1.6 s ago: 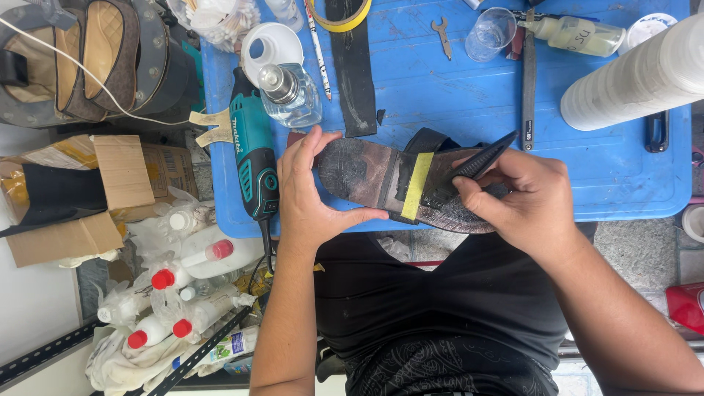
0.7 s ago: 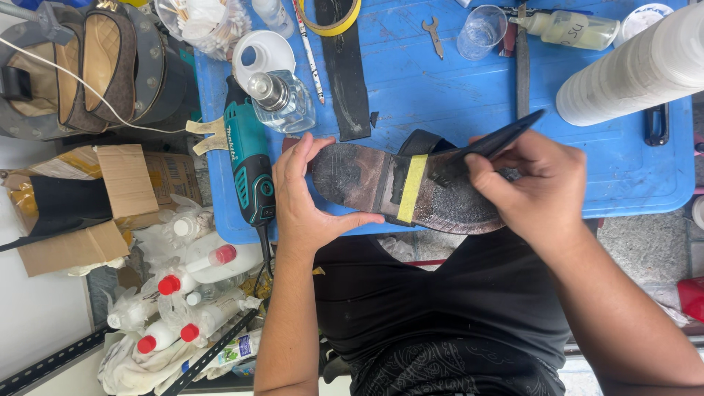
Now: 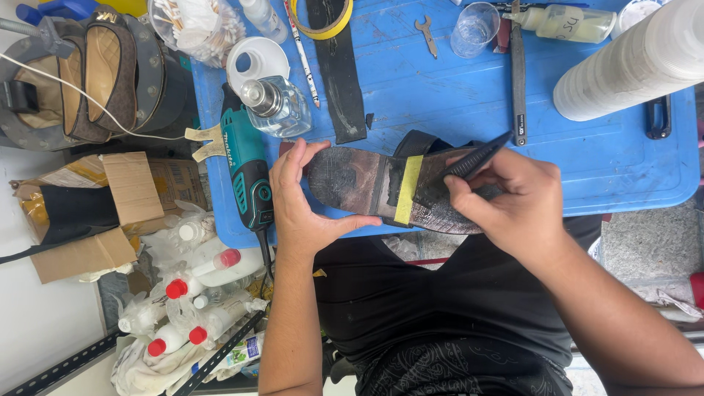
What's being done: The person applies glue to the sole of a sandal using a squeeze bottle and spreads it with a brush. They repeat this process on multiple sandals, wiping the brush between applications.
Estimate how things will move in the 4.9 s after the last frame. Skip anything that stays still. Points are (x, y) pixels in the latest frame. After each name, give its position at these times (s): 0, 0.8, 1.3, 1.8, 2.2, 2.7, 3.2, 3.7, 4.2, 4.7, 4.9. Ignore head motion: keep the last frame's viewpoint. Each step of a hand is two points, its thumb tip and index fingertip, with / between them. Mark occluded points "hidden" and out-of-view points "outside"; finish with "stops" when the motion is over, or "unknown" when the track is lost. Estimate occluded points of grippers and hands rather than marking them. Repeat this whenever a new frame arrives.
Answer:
black glue brush: (466, 166) (487, 132) (459, 174) (458, 165) (477, 143) (507, 134) (469, 178) (491, 127) (448, 147) (470, 133) (500, 121)
left hand: (381, 222)/(301, 141) (379, 224)/(300, 141) (380, 224)/(301, 141) (380, 224)/(301, 141) (381, 225)/(302, 142) (376, 228)/(315, 138) (386, 231)/(386, 141) (387, 232)/(391, 147) (384, 232)/(397, 150) (384, 232)/(393, 156) (385, 231)/(394, 156)
right hand: (458, 174)/(465, 158) (462, 148)/(469, 131) (444, 192)/(445, 171) (449, 176)/(454, 160) (461, 158)/(467, 143) (484, 147)/(496, 131) (452, 186)/(473, 183) (467, 143)/(474, 128) (446, 166)/(456, 154) (455, 148)/(463, 131) (474, 143)/(485, 126)

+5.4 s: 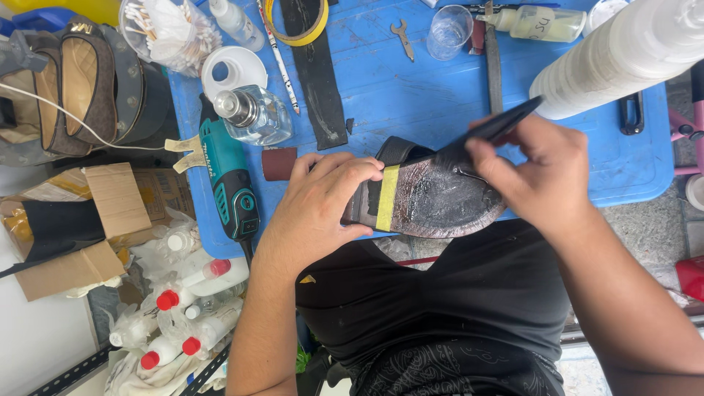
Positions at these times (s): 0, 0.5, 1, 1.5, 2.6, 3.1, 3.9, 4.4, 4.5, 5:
black glue brush: (489, 130) (520, 135) (562, 134) (580, 145) (592, 165) (579, 170) (534, 178) (458, 217) (467, 228) (450, 217)
left hand: (374, 236)/(376, 175) (372, 234)/(372, 178) (373, 236)/(373, 179) (374, 236)/(372, 177) (387, 245)/(366, 190) (390, 247)/(367, 192) (393, 246)/(367, 195) (392, 246)/(366, 197) (391, 248)/(366, 196) (391, 249)/(365, 202)
right hand: (478, 144)/(486, 127) (496, 150)/(504, 131) (526, 146)/(537, 135) (554, 154)/(566, 146) (565, 163)/(575, 164) (555, 166)/(561, 168) (518, 171)/(537, 170) (462, 218)/(462, 208) (457, 224)/(458, 212) (453, 231)/(444, 215)

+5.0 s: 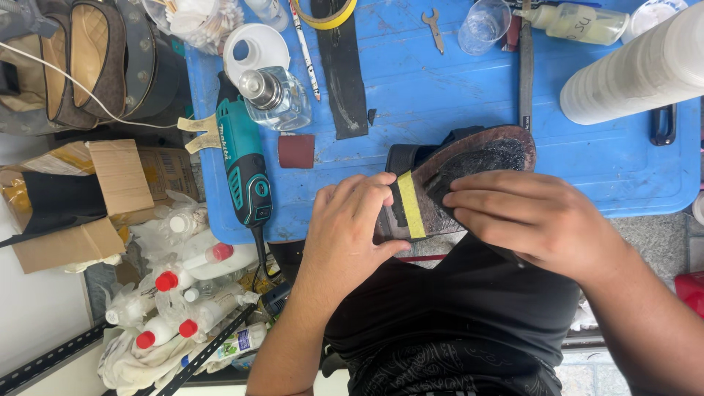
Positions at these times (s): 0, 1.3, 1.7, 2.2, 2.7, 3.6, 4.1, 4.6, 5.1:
black glue brush: (475, 223) (509, 197) (503, 208) (467, 220) (499, 198) (560, 179) (539, 225) (609, 170) (644, 190)
large white glue squeeze bottle: (642, 72) (642, 72) (642, 72) (642, 72) (642, 72) (642, 72) (642, 72) (642, 72) (666, 125)
left hand: (407, 251)/(385, 202) (407, 252)/(386, 203) (408, 252)/(386, 204) (406, 252)/(385, 204) (407, 251)/(384, 202) (423, 251)/(406, 204) (423, 250)/(407, 191) (426, 257)/(408, 189) (424, 251)/(405, 177)
right hand: (477, 238)/(470, 221) (509, 215)/(501, 194) (502, 213)/(491, 191) (466, 228)/(457, 215) (491, 205)/(500, 196) (542, 178)/(559, 167) (540, 212)/(552, 198) outside/(594, 99) (703, 147)/(656, 120)

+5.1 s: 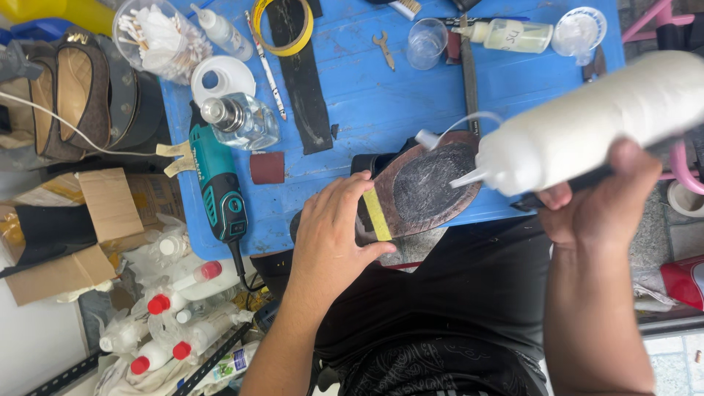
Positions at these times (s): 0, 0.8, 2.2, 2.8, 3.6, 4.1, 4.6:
black glue brush: (577, 181) (551, 207) (546, 168) (517, 202) (451, 228) (472, 219) (474, 213)
large white glue squeeze bottle: (594, 123) (539, 160) (576, 96) (577, 66) stops
left hand: (394, 252)/(368, 183) (397, 252)/(366, 192) (398, 247)/(367, 185) (397, 244)/(367, 193) (398, 244)/(368, 205) stops
right hand: (617, 139)/(581, 119) (517, 190)/(553, 143) (616, 96)/(537, 91) (548, 162)/(501, 168) (437, 227)/(438, 203) (473, 226)/(450, 207) (476, 226)/(445, 213)

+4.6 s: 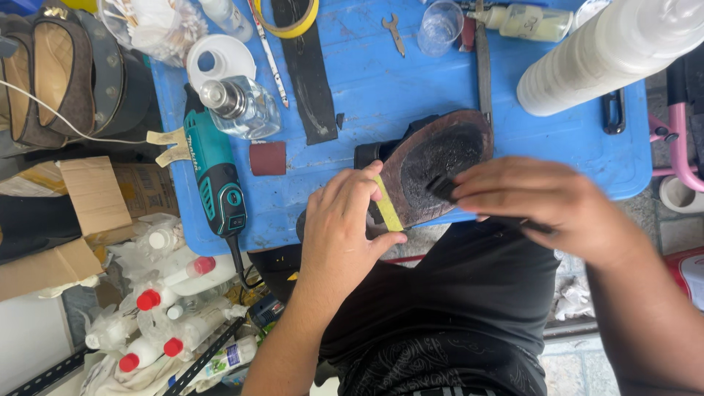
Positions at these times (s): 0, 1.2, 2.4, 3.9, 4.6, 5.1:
black glue brush: (489, 209) (503, 195) (456, 230) (518, 167) (450, 171) (464, 184)
right hand: (490, 222)/(460, 209) (501, 207)/(484, 187) (465, 239)/(441, 221) (492, 180)/(496, 162) (448, 188)/(459, 170) (455, 199)/(462, 190)

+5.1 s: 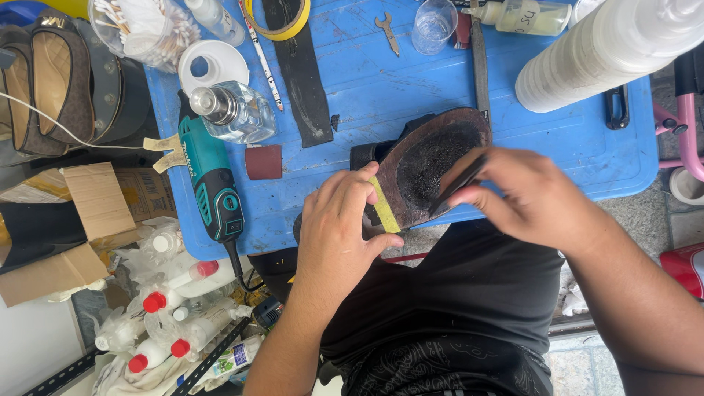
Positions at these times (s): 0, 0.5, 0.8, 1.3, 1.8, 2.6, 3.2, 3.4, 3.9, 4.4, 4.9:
dark sandal with yellow tape across the sole: (388, 199) (390, 199) (389, 200) (391, 200) (389, 201) (388, 199) (387, 200) (388, 200) (392, 200) (400, 208) (400, 208)
black glue brush: (460, 183) (496, 163) (480, 162) (460, 182) (547, 140) (507, 191) (461, 209) (433, 239) (555, 177) (581, 142) (551, 184)
left hand: (403, 244)/(371, 203) (403, 244)/(372, 202) (404, 245)/(375, 196) (404, 245)/(374, 196) (399, 248)/(378, 182) (401, 244)/(368, 208) (399, 247)/(372, 189) (400, 248)/(372, 191) (400, 251)/(368, 204) (365, 200)/(359, 187) (230, 220)/(227, 214)
right hand: (451, 198)/(458, 189) (480, 176)/(481, 158) (472, 169)/(477, 159) (456, 187)/(460, 178) (528, 151)/(531, 130) (490, 186)/(508, 180) (447, 198)/(456, 190) (434, 233)/(444, 222) (538, 172)/(568, 170) (592, 145)/(604, 136) (566, 190)/(572, 194)

